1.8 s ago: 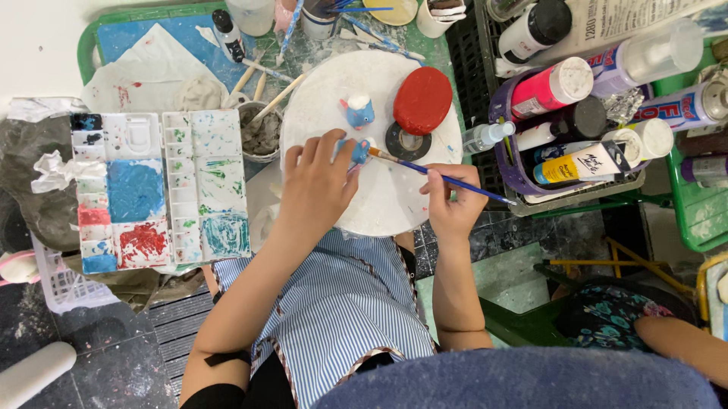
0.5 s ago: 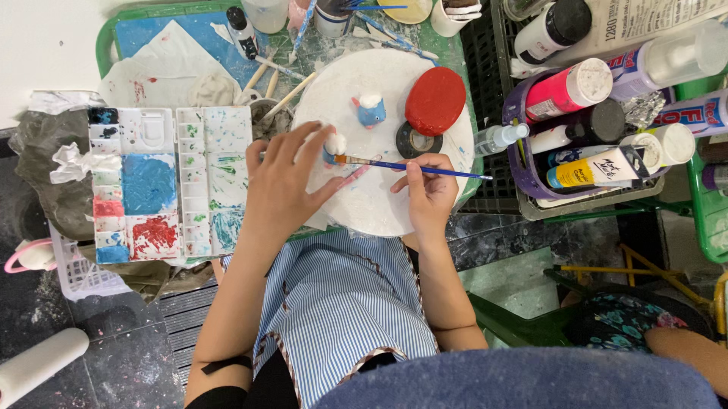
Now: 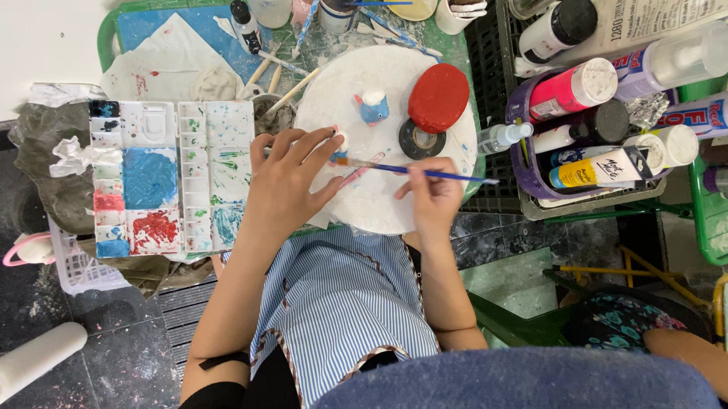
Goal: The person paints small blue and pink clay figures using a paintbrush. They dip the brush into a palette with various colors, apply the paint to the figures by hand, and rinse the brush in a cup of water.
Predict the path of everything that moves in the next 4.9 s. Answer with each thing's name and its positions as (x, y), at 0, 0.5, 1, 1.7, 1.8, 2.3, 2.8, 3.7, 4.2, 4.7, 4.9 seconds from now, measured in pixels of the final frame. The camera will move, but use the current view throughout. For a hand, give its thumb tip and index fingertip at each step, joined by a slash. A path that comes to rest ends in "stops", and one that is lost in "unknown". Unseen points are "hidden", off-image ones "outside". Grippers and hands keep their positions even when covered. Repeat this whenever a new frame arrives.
blue-handled paintbrush: (416, 172) (434, 171) (431, 177) (400, 181) (405, 183) (433, 180) (251, 218) (269, 204) (329, 235) (325, 240) (332, 249)
blue and pink clay figure: (338, 152) (341, 152) (335, 152) (326, 155) (325, 156) (293, 156) (129, 211) (163, 207) (245, 178) (261, 172) (260, 174)
left hand: (338, 181)/(338, 138) (339, 182)/(339, 141) (340, 161)/(330, 147) (310, 172)/(309, 143) (313, 172)/(309, 144) (273, 177)/(267, 147) (112, 239)/(102, 218) (149, 235)/(145, 215) (232, 208)/(219, 182) (250, 201)/(230, 176) (252, 202)/(232, 176)
right hand: (416, 166)/(421, 166) (430, 168)/(436, 168) (425, 173)/(433, 174) (393, 178)/(401, 176) (396, 179)/(404, 177) (429, 175)/(436, 177) (240, 218)/(244, 213) (262, 208)/(262, 202) (314, 232)/(326, 226) (316, 234)/(325, 234) (318, 239)/(325, 239)

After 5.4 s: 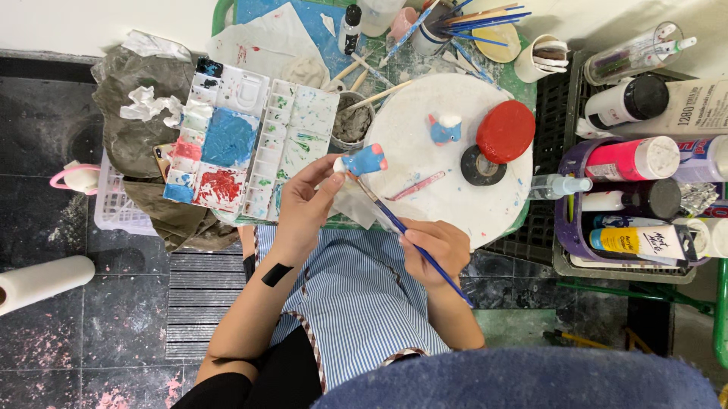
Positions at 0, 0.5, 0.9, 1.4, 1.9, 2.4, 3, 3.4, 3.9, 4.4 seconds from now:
blue-handled paintbrush: (409, 237) (406, 238) (411, 239) (415, 242) (440, 241) (464, 236) (474, 230) (495, 240) (449, 263) (441, 262)
blue and pink clay figure: (363, 161) (366, 157) (362, 155) (360, 155) (372, 165) (383, 183) (388, 191) (388, 190) (386, 181) (381, 177)
left hand: (338, 179)/(341, 160) (344, 176)/(344, 154) (340, 176)/(339, 153) (343, 178)/(333, 151) (357, 188)/(357, 176) (340, 190)/(369, 199) (351, 191)/(371, 203) (346, 193)/(373, 203) (365, 204)/(366, 191) (362, 201)/(361, 187)
right hand: (401, 231)/(415, 231) (400, 231)/(410, 231) (404, 236)/(416, 235) (407, 238)/(420, 236) (436, 236)/(445, 231) (458, 231)/(464, 226) (458, 221)/(453, 218) (478, 235)/(472, 229) (446, 262)/(447, 251) (435, 263)/(439, 251)

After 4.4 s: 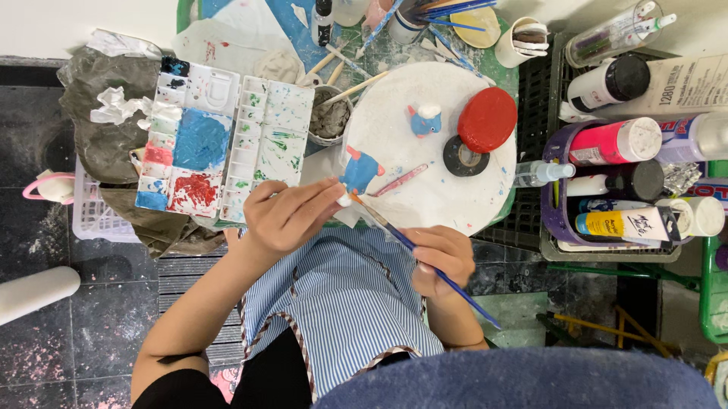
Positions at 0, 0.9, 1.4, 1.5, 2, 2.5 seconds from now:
blue-handled paintbrush: (424, 258) (432, 258) (412, 254) (420, 259) (370, 199) (281, 188)
blue and pink clay figure: (358, 174) (347, 168) (356, 172) (353, 172) (230, 159) (159, 182)
left hand: (340, 199)/(337, 185) (317, 191)/(330, 181) (338, 202)/(323, 173) (333, 198)/(321, 172) (207, 180)/(219, 167) (141, 209)/(164, 197)
right hand: (417, 259)/(421, 246) (422, 257)/(422, 243) (408, 253)/(413, 241) (414, 254)/(417, 242) (362, 195)/(355, 188) (277, 190)/(273, 181)

